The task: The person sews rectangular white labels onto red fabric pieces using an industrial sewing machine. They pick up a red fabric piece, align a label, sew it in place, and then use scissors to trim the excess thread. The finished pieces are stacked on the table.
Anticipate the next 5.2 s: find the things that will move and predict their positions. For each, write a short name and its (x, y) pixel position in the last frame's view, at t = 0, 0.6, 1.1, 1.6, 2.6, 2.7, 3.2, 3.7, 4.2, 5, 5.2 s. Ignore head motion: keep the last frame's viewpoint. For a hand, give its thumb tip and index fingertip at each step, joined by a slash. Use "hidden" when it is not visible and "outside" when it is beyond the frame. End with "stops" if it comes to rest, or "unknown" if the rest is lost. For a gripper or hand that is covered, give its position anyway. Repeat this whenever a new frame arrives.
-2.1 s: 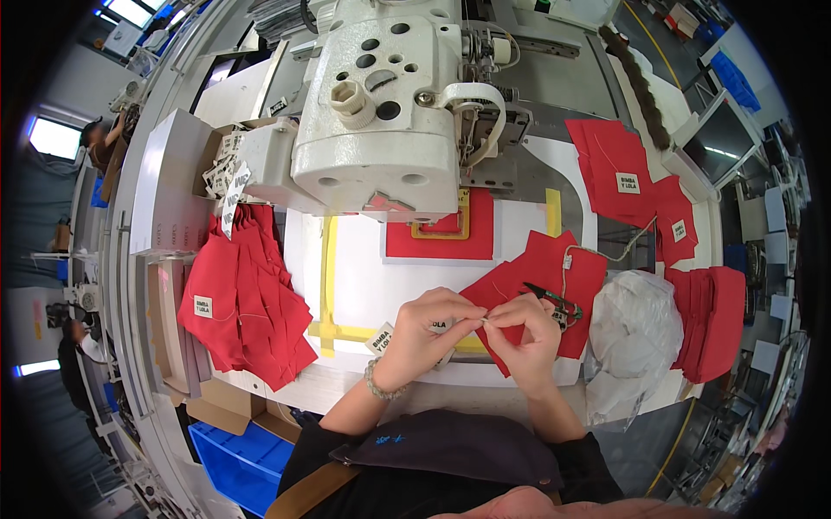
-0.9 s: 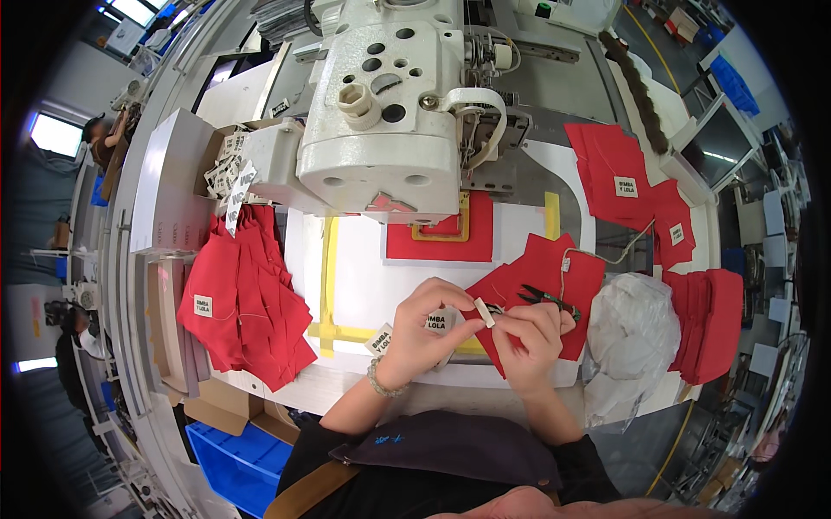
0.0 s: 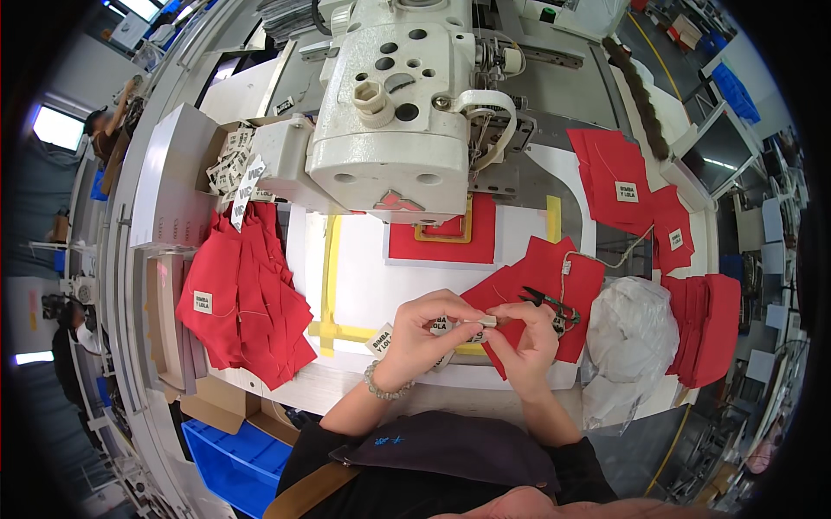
left hand: (474, 332)/(477, 317) (475, 329)/(485, 319) (477, 329)/(484, 314) (477, 327)/(485, 312) (474, 319)/(479, 310) (475, 320)/(479, 311) (479, 322)/(482, 314) (484, 319)/(486, 312) (487, 320)/(489, 316) (490, 318)/(479, 293) (489, 317)/(476, 293)
right hand: (481, 331)/(496, 315) (487, 327)/(493, 319) (486, 326)/(493, 320) (488, 327)/(495, 325) (484, 323)/(490, 315) (484, 322)/(490, 316) (486, 324)/(493, 320) (491, 324)/(499, 319) (494, 323)/(502, 318) (498, 321)/(504, 317) (501, 320)/(505, 316)

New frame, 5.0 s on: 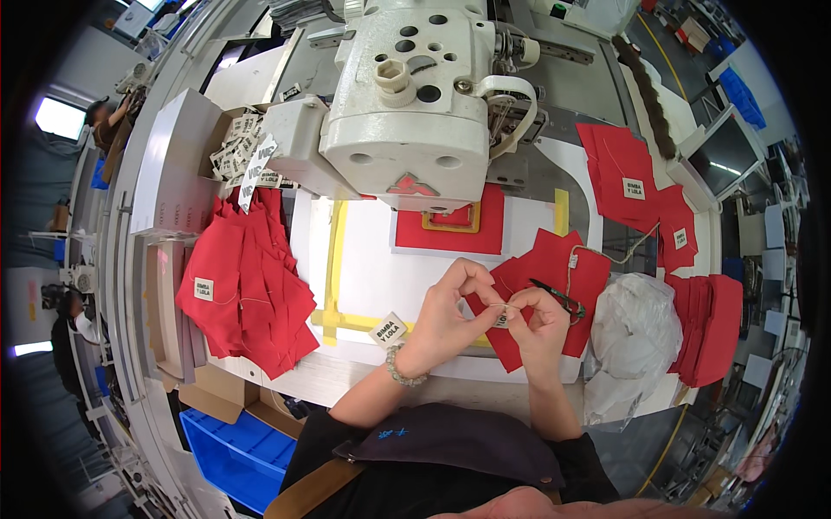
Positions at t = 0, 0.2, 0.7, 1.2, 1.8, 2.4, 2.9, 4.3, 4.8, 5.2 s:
left hand: (496, 309)/(486, 284) (496, 308)/(484, 283) (491, 307)/(474, 283) (494, 313)/(480, 267) (503, 307)/(486, 264) (506, 302)/(495, 264) (503, 300)/(496, 269) (494, 303)/(486, 274) (493, 303)/(483, 273) (483, 309)/(475, 271)

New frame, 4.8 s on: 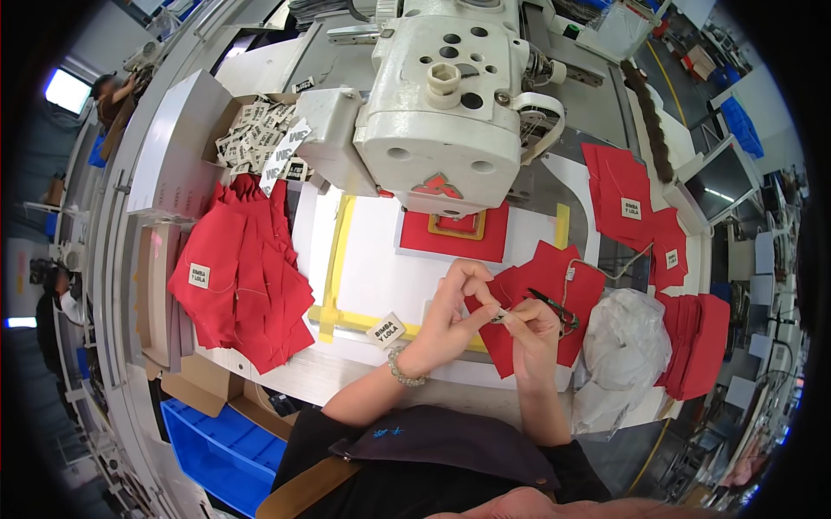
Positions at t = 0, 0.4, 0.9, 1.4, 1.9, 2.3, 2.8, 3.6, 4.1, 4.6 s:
white BIMBA Y LOLA label: (499, 315) (488, 321) (474, 326) (474, 300) (471, 290) (472, 284) stops
left hand: (493, 309)/(486, 279) (483, 314)/(477, 277) (477, 312)/(480, 248) (460, 279)/(461, 228) (451, 289)/(444, 244) (451, 281)/(445, 242) stops
right hand: (505, 320)/(515, 321) (493, 327)/(501, 327) (497, 311)/(489, 313) (492, 305)/(490, 304) (496, 287)/(493, 288) (492, 280)/(483, 268) (487, 282)/(474, 267) (481, 298)/(474, 269) (486, 287)/(481, 265) (485, 292)/(497, 270)

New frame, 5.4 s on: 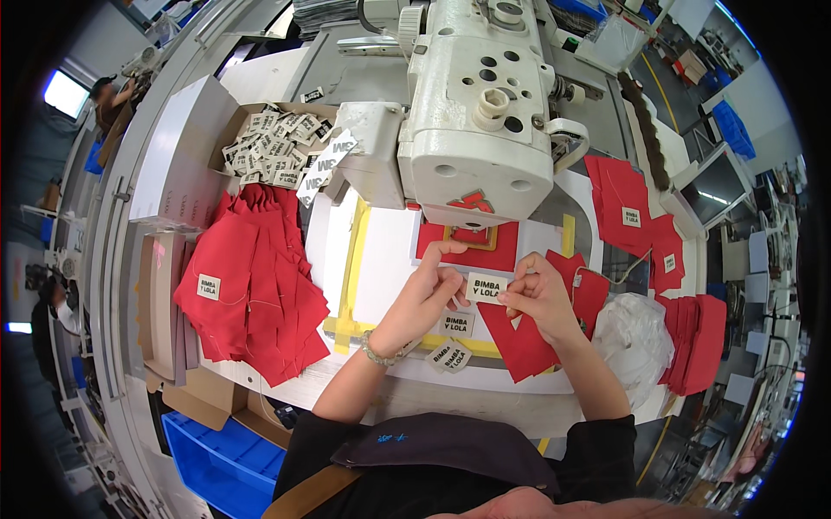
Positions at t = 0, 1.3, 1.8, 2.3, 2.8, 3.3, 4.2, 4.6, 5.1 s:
white BIMBA Y LOLA label: (487, 288) (473, 237) (471, 232) (471, 235) (470, 233) (475, 235) (477, 234) (481, 235) (466, 235)
left hand: (465, 286)/(460, 252) (445, 269)/(456, 245) (480, 286)/(472, 244) (480, 287)/(468, 242) (487, 293)/(475, 247) (493, 285)/(475, 235) (487, 276)/(482, 244) (483, 277)/(487, 251) (460, 277)/(466, 254)
right hand: (500, 295)/(518, 278) (490, 227)/(489, 223) (486, 220)/(486, 212) (484, 222)/(484, 209) (483, 219)/(484, 208) (493, 224)/(491, 210) (503, 250)/(488, 235) (509, 240)/(498, 226) (515, 245)/(504, 232)

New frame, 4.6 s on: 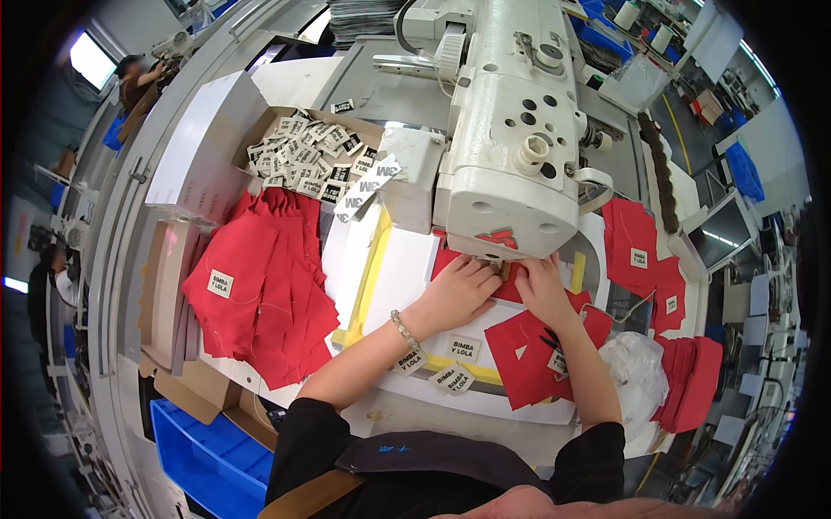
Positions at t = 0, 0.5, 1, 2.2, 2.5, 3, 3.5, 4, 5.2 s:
left hand: (491, 305)/(498, 280) (469, 303)/(478, 281) (460, 294)/(457, 249) (470, 293)/(459, 245) (469, 292)/(458, 245) (470, 293)/(458, 248) (468, 294)/(459, 248) (466, 274)/(452, 239) (431, 269)/(434, 240)
right hand: (520, 272)/(511, 257) (526, 277)/(517, 263) (491, 286)/(482, 268) (491, 288)/(481, 265) (497, 289)/(488, 267) (499, 293)/(485, 271) (499, 293)/(485, 269) (499, 276)/(488, 254) (481, 302)/(476, 281)

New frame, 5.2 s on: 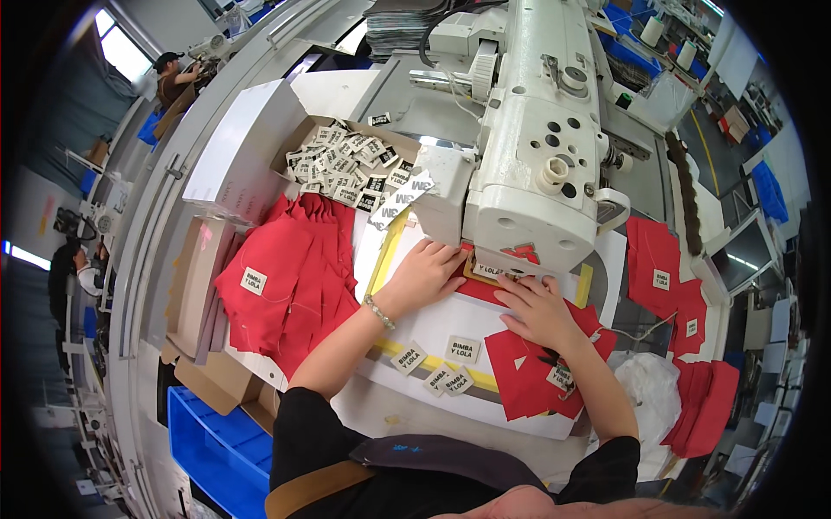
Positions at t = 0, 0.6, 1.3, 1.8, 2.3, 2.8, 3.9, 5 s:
left hand: (459, 282)/(464, 253) (464, 282)/(469, 269) (480, 287)/(494, 279) (480, 288)/(495, 281) (471, 284)/(480, 276) (479, 285)/(492, 281) (466, 283)/(482, 276) (466, 271)/(471, 266)
right hand: (505, 317)/(502, 296) (519, 304)/(512, 286) (516, 302)/(513, 280) (513, 298)/(511, 279) (513, 299)/(510, 283) (513, 301)/(509, 283) (510, 299)/(511, 286) (516, 288)/(521, 282)

